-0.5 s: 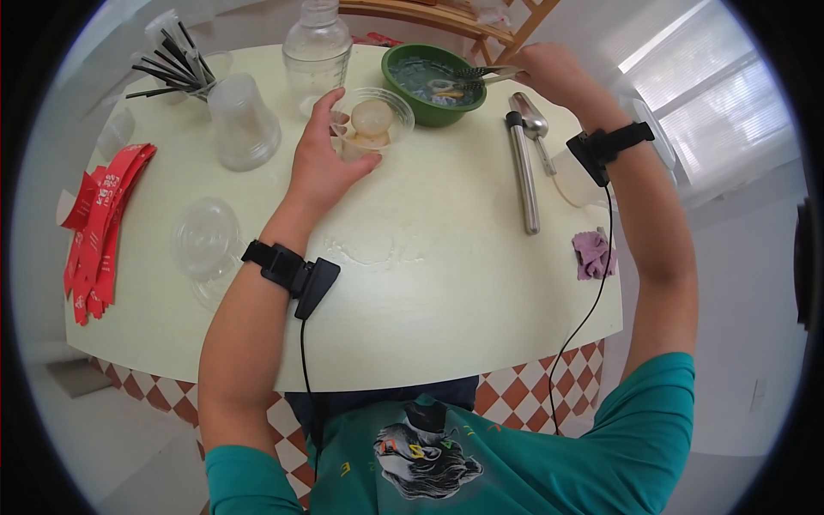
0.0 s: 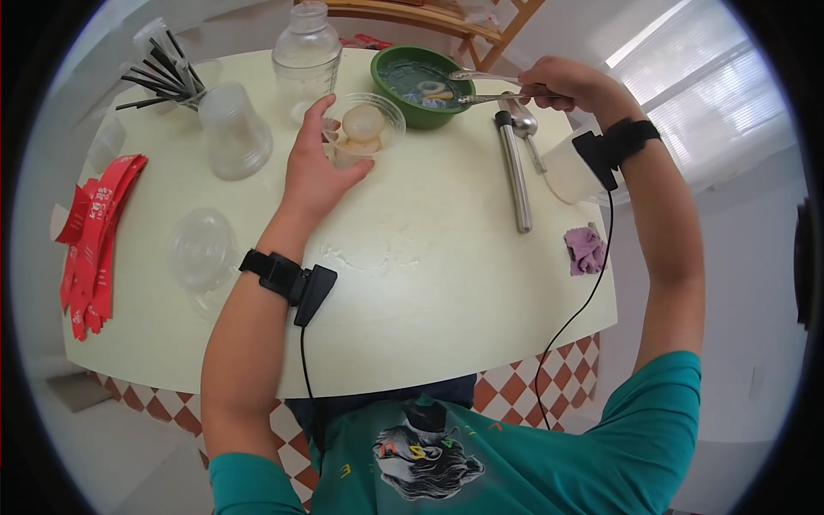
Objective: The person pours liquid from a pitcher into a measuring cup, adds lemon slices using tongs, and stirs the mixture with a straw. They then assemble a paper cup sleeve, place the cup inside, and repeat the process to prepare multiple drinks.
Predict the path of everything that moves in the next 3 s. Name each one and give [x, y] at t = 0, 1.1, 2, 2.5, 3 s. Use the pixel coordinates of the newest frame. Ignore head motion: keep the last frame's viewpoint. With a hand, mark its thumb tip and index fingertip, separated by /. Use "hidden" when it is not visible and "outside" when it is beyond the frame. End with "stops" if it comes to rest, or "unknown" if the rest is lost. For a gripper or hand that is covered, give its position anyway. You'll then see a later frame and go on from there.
metal tongs: [496, 88] [485, 66] [476, 63] [434, 98] [445, 86]
lemon slices: [435, 91] [448, 68] [436, 62] [380, 122] [367, 123]
right hand: [519, 76]/[527, 98] [507, 77]/[509, 85] [513, 76]/[511, 73] [477, 111]/[473, 103] [459, 98]/[472, 100]

